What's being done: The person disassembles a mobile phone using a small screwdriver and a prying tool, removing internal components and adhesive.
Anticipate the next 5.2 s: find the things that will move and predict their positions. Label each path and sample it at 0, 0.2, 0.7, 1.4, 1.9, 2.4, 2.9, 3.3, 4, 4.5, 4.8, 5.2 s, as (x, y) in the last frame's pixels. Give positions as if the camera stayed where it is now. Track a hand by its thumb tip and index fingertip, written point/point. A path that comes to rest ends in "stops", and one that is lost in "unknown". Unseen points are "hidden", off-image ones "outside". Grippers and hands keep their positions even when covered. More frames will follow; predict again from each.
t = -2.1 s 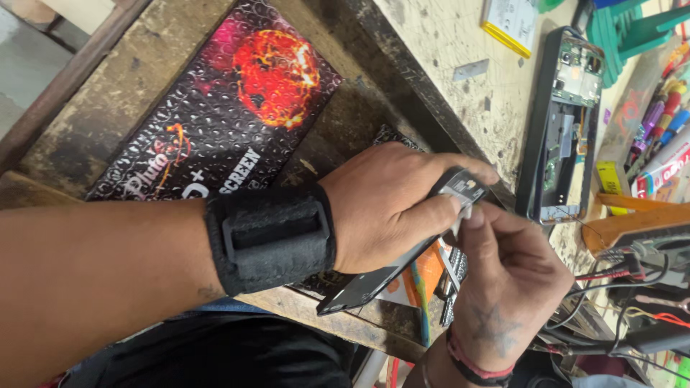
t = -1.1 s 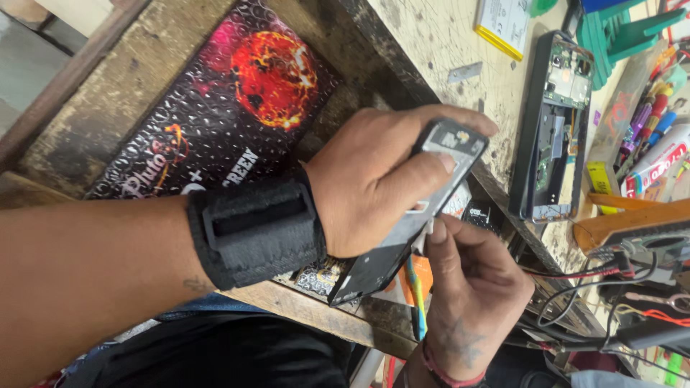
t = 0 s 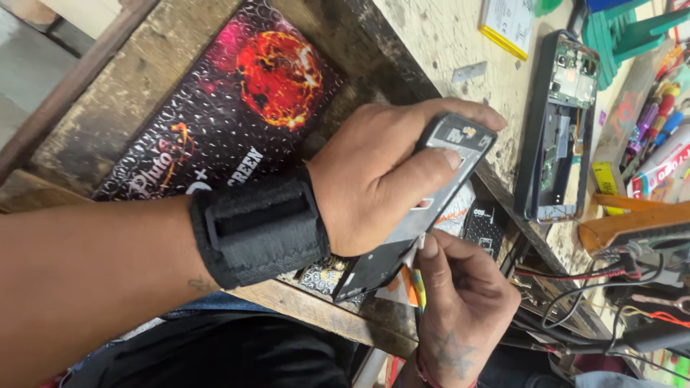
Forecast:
black and silver phone frame: (417, 210) (418, 203) (419, 201) (412, 198) (409, 198) (409, 199) (410, 200) (411, 198) (416, 193) (415, 185) (416, 189) (424, 172)
crumpled white wipe: (416, 249) (398, 269) (397, 272) (406, 249) (401, 252) (398, 255) (393, 258) (403, 249) (393, 266) (398, 267) (399, 279) (414, 283)
left hand: (458, 151)/(495, 122) (448, 142)/(490, 112) (441, 144)/(488, 112) (439, 140)/(478, 113) (436, 137)/(479, 108) (435, 145)/(470, 115) (444, 142)/(479, 111) (435, 142)/(472, 109) (445, 133)/(481, 102) (438, 120)/(478, 85) (426, 132)/(482, 86) (429, 118)/(472, 78)
right hand: (426, 246)/(429, 236) (406, 264)/(410, 254) (408, 265)/(413, 254) (414, 248)/(418, 239) (411, 246)/(416, 238) (405, 246)/(412, 236) (402, 249)/(408, 243) (413, 244)/(418, 236) (402, 257)/(407, 249) (406, 260)/(412, 250) (414, 274)/(415, 262) (428, 296)/(435, 282)

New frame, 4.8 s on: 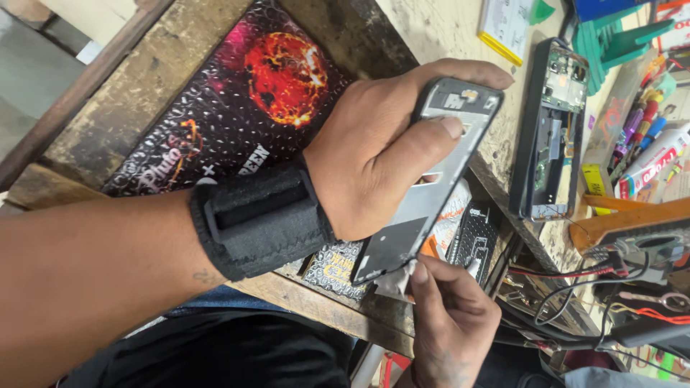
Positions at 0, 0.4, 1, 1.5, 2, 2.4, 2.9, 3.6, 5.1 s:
black and silver phone frame: (425, 185) (433, 168) (433, 184) (434, 173) (424, 160) (412, 159) (421, 165) (426, 159) (434, 153)
crumpled white wipe: (402, 277) (417, 282) (425, 269) (415, 261) (391, 247) (392, 242) (380, 256) (421, 250) hidden
left hand: (436, 128)/(493, 82) (439, 115)/(482, 75) (449, 129)/(506, 88) (433, 135)/(487, 95) (429, 112)/(477, 84) (447, 90)/(484, 71) (433, 94)/(467, 88) (431, 115)/(473, 125) (451, 158)/(493, 107)
right hand: (417, 273)/(419, 261) (432, 295)/(438, 281) (435, 269)/(446, 260) (421, 269)/(436, 255) (402, 238)/(411, 233) (403, 237)/(411, 232) (387, 249)/(398, 244) (430, 251)/(440, 247) (392, 238)/(399, 234)

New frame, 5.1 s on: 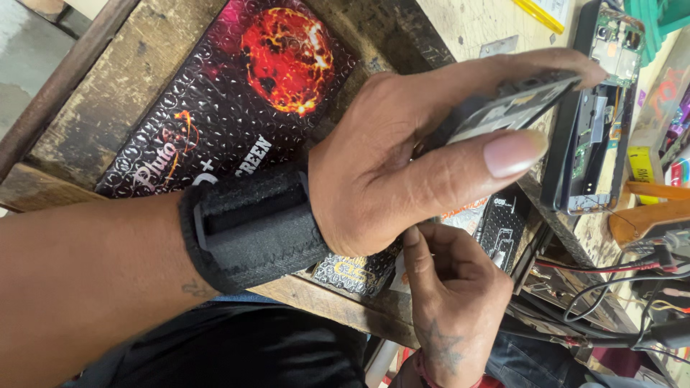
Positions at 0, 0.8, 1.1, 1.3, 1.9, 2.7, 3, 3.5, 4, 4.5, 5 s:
black and silver phone frame: (466, 145) (455, 139) (455, 136) (457, 140) (468, 166) (472, 162) (469, 162) (452, 153) (458, 164) (452, 174) (428, 172)
metal tweezers: hidden hidden hidden hidden hidden hidden hidden hidden (476, 285) (489, 322) (504, 366)
left hand: (490, 153)/(540, 91) (465, 167)/(540, 98) (464, 146)/(544, 79) (474, 154)/(537, 90) (467, 189)/(536, 111) (463, 184)/(528, 111) (459, 184)/(536, 103) (472, 169)/(537, 97) (475, 155)/(524, 89) (510, 158)/(556, 90) (501, 144)/(532, 88)
right hand: (408, 233)/(416, 229) (418, 237)/(420, 237) (423, 243)/(424, 239) (416, 239)/(414, 232) (411, 236)/(408, 240) (415, 235)/(414, 236) (414, 239)/(416, 240) (444, 263)/(445, 257) (485, 297)/(489, 290) (512, 312)/(522, 310) (465, 320)/(478, 320)

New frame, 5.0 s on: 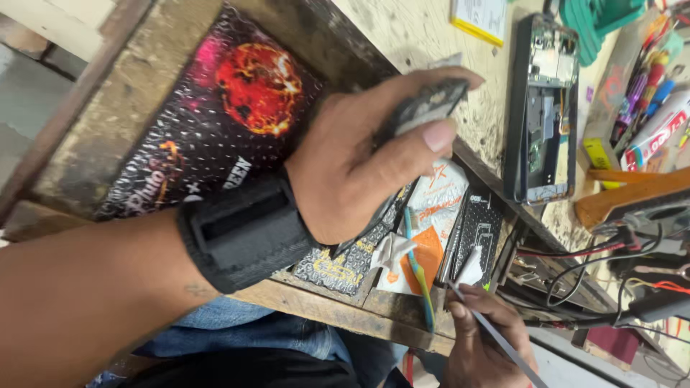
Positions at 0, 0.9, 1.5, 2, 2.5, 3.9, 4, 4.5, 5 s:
black and silver phone frame: (399, 162) (411, 144) (410, 145) (408, 146) (404, 149) (404, 146) (403, 145) (401, 151) (401, 151)
metal tweezers: (498, 336) (439, 277) (435, 278) (434, 277) (430, 281) (432, 283) (429, 279) (428, 282) (431, 286)
left hand: (449, 132)/(475, 85) (424, 122)/(455, 85) (422, 122)/(455, 83) (423, 123)/(456, 83) (431, 119)/(456, 81) (433, 113)/(460, 76) (433, 113)/(460, 76) (440, 116)/(460, 77) (441, 113)/(460, 77)
right hand: (459, 300)/(471, 298) (410, 236)/(417, 235) (407, 240)/(418, 237) (403, 240)/(416, 239) stops

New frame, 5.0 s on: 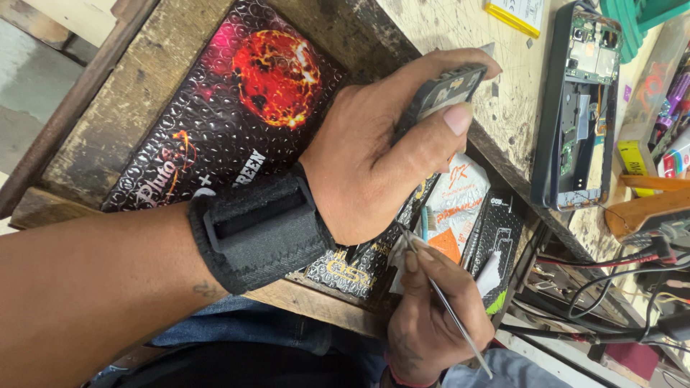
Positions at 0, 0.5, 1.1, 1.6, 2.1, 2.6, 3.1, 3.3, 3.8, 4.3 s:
black and silver phone frame: (416, 156) (411, 154) (395, 169) (396, 166) (400, 163) (406, 160) (399, 157) (402, 157) (403, 159) (397, 161)
metal tweezers: (445, 302) (439, 297) (433, 313) (433, 309) (438, 305) (440, 307) (435, 309) stops
left hand: (464, 114)/(485, 74) (448, 117)/(483, 74) (448, 118)/(484, 69) (444, 116)/(483, 70) (444, 122)/(481, 70) (452, 117)/(478, 74) (439, 110)/(472, 67) (432, 113)/(477, 70) (444, 114)/(480, 75) (433, 116)/(477, 70)
right hand: (412, 252)/(426, 252) (410, 251)/(424, 251) (402, 263)/(415, 262) (405, 260)/(417, 255) (408, 260)/(419, 258) (413, 259)/(423, 256) (402, 258)/(415, 257) stops

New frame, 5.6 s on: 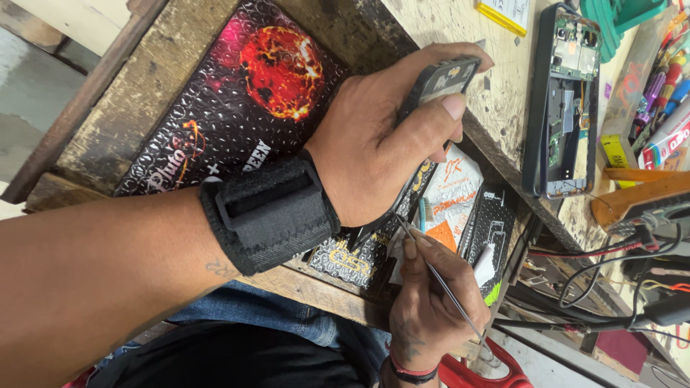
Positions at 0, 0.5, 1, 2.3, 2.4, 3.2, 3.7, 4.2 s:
metal tweezers: (445, 288) (444, 285) (444, 287) (444, 270) (443, 272) (453, 273) (485, 297) (512, 302)
right hand: (413, 242)/(425, 238) (414, 241)/(425, 239) (412, 243)/(422, 240) (415, 244)/(430, 238) (413, 243)/(428, 238) (417, 239)/(428, 237) (459, 262)/(465, 261) (513, 278)/(513, 274)

